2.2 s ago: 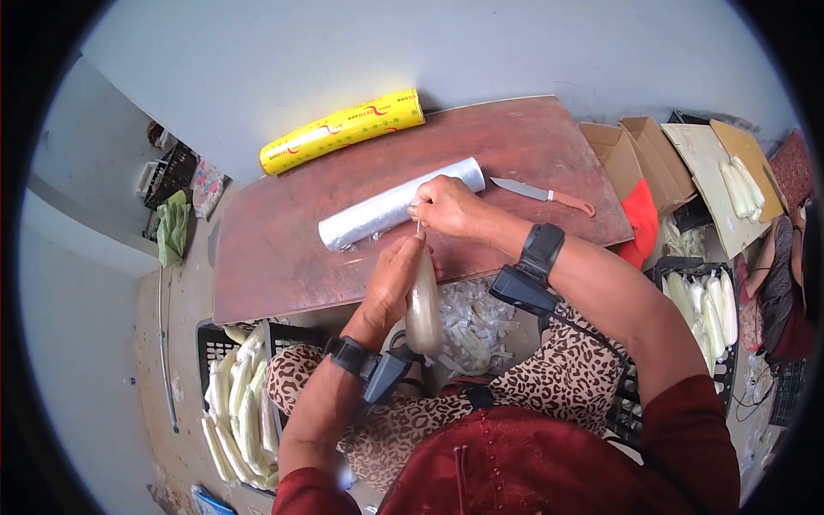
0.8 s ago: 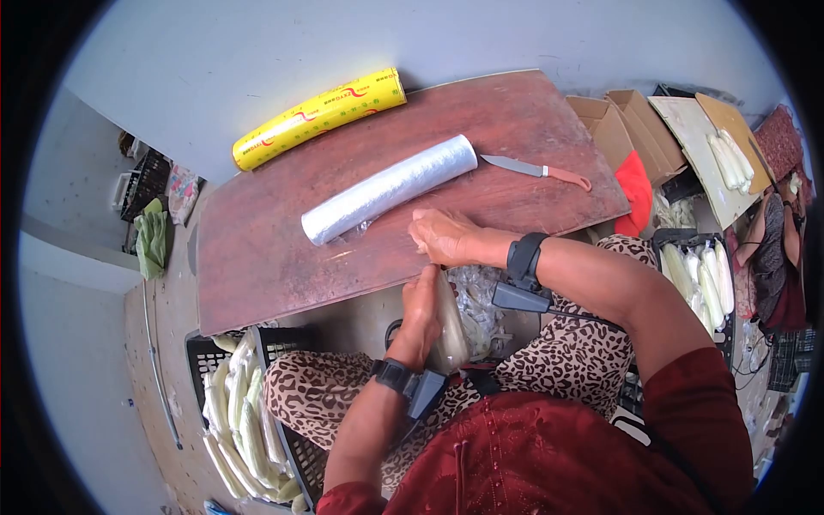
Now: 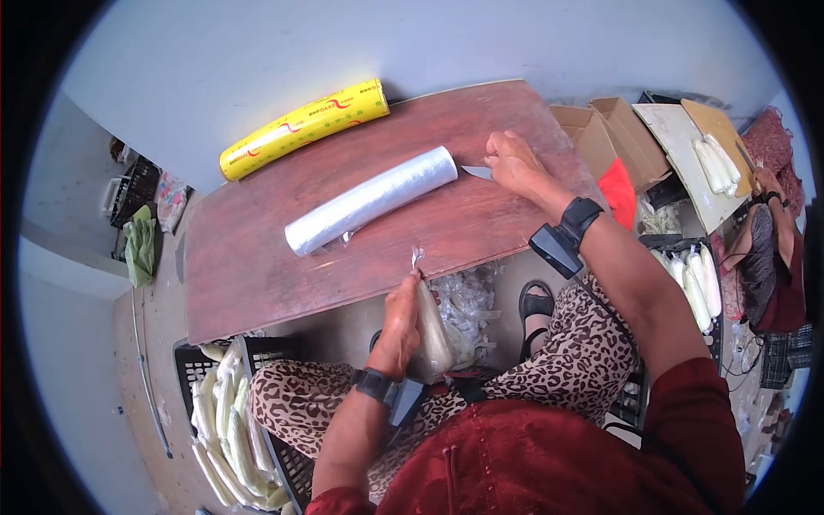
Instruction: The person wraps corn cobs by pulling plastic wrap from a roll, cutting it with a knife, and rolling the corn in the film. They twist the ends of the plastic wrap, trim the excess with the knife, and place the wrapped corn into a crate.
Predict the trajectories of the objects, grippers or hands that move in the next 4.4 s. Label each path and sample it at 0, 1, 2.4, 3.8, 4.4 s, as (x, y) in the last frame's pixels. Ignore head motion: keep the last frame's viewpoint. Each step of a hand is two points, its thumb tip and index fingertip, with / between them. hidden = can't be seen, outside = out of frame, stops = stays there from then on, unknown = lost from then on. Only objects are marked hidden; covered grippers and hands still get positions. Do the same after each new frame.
orange-handled knife: (489, 174) (526, 182) (446, 262) (447, 270) (437, 270)
right hand: (489, 160)/(494, 153) (536, 187)/(546, 180) (467, 271)/(465, 258) (476, 283)/(468, 273) (467, 286)/(461, 275)

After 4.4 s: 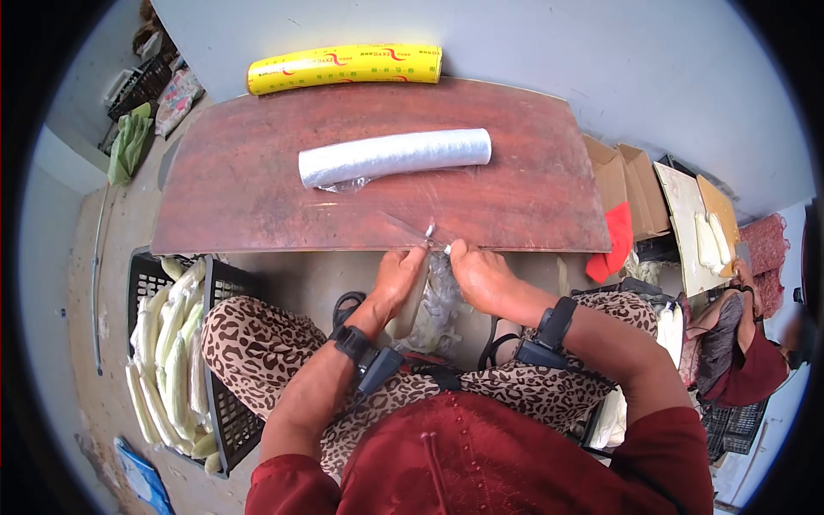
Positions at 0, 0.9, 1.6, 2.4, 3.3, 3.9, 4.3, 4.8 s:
plastic-wrapped corn cob: (409, 300) (418, 320) (432, 280) (449, 262) (487, 204) (700, 353) (665, 378) (663, 375)
orange-handled knife: (440, 246) (503, 218) (509, 199) stops
left hand: (422, 246)/(426, 264) (438, 274)/(437, 286) (411, 236)/(419, 234) (447, 245)/(433, 215) (517, 226)/(497, 185) (377, 231)/(368, 206) (329, 204)/(325, 202) (349, 201)/(344, 197)
right hand: (468, 269)/(466, 257) (518, 231)/(518, 224) (446, 327)/(441, 279) (456, 307)/(454, 269) (494, 270)/(512, 220) (683, 368)/(701, 359) (658, 397)/(669, 387) (663, 389)/(671, 382)

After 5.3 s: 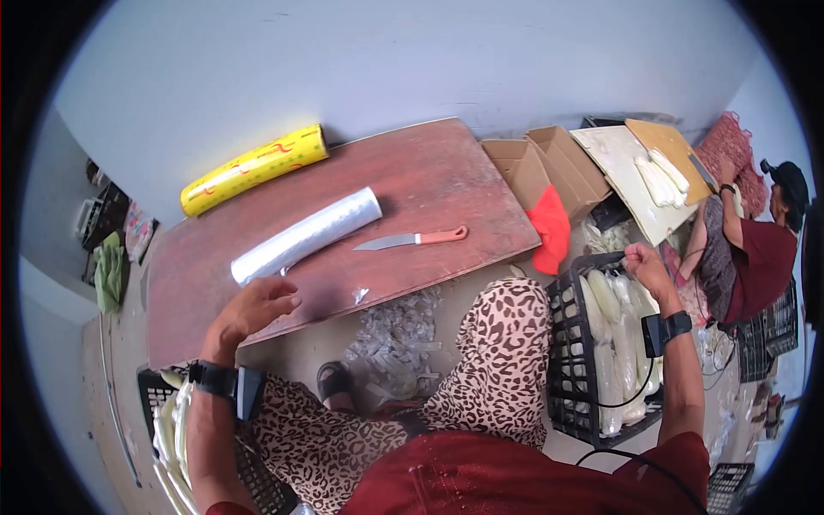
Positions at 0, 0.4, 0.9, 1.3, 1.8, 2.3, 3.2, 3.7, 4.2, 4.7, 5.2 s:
clear plastic wrap roll: (306, 236) (306, 236) (306, 236) (306, 236) (312, 245) (349, 210) (357, 207) (356, 198) (355, 197) (358, 196) (355, 188)
left hand: (294, 301)/(292, 294) (274, 271)/(271, 266) (264, 295)/(261, 297) (271, 313)/(270, 308) (271, 316)/(268, 316) (281, 265)/(284, 272) (294, 261)/(295, 266) (295, 262)/(296, 267) (290, 257)/(291, 263) (295, 263)/(298, 270) (277, 230)/(283, 234)
right hand: (624, 265)/(625, 254) (519, 244)/(515, 233) (440, 230)/(438, 220) (408, 229)/(398, 205) (373, 230)/(356, 199) (415, 201)/(405, 176) (416, 196)/(416, 170) (428, 181)/(428, 173) (423, 187)/(429, 177) (426, 190)/(425, 184) (428, 176)/(430, 163)

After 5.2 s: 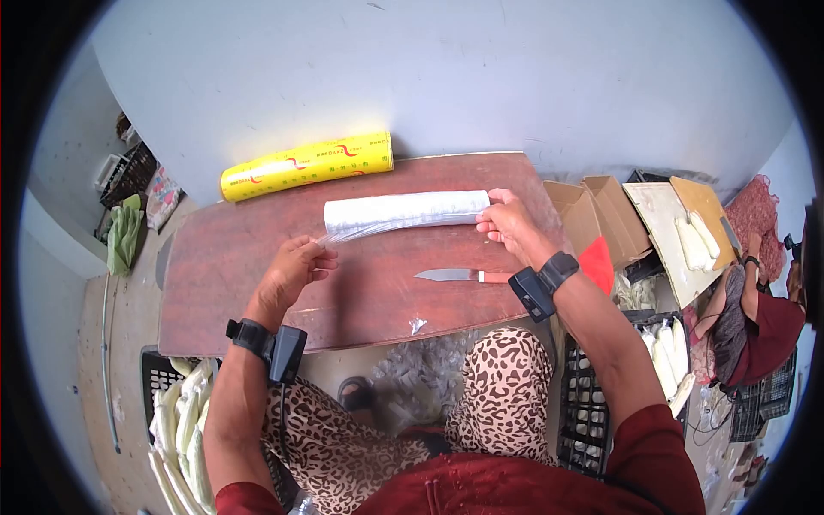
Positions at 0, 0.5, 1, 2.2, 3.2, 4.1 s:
clear plastic wrap roll: (407, 211) (407, 195) (407, 192) (420, 193) stops
left hand: (321, 244)/(327, 249) (310, 166)/(317, 168) (292, 136)/(300, 137) (367, 339)/(360, 342) (365, 241)/(363, 244) (333, 331)/(329, 332)
right hand: (485, 213)/(487, 198) (481, 160)/(478, 156) (484, 130)/(482, 126) (540, 254)/(535, 250) (537, 269)/(532, 264) (499, 307)/(495, 302)

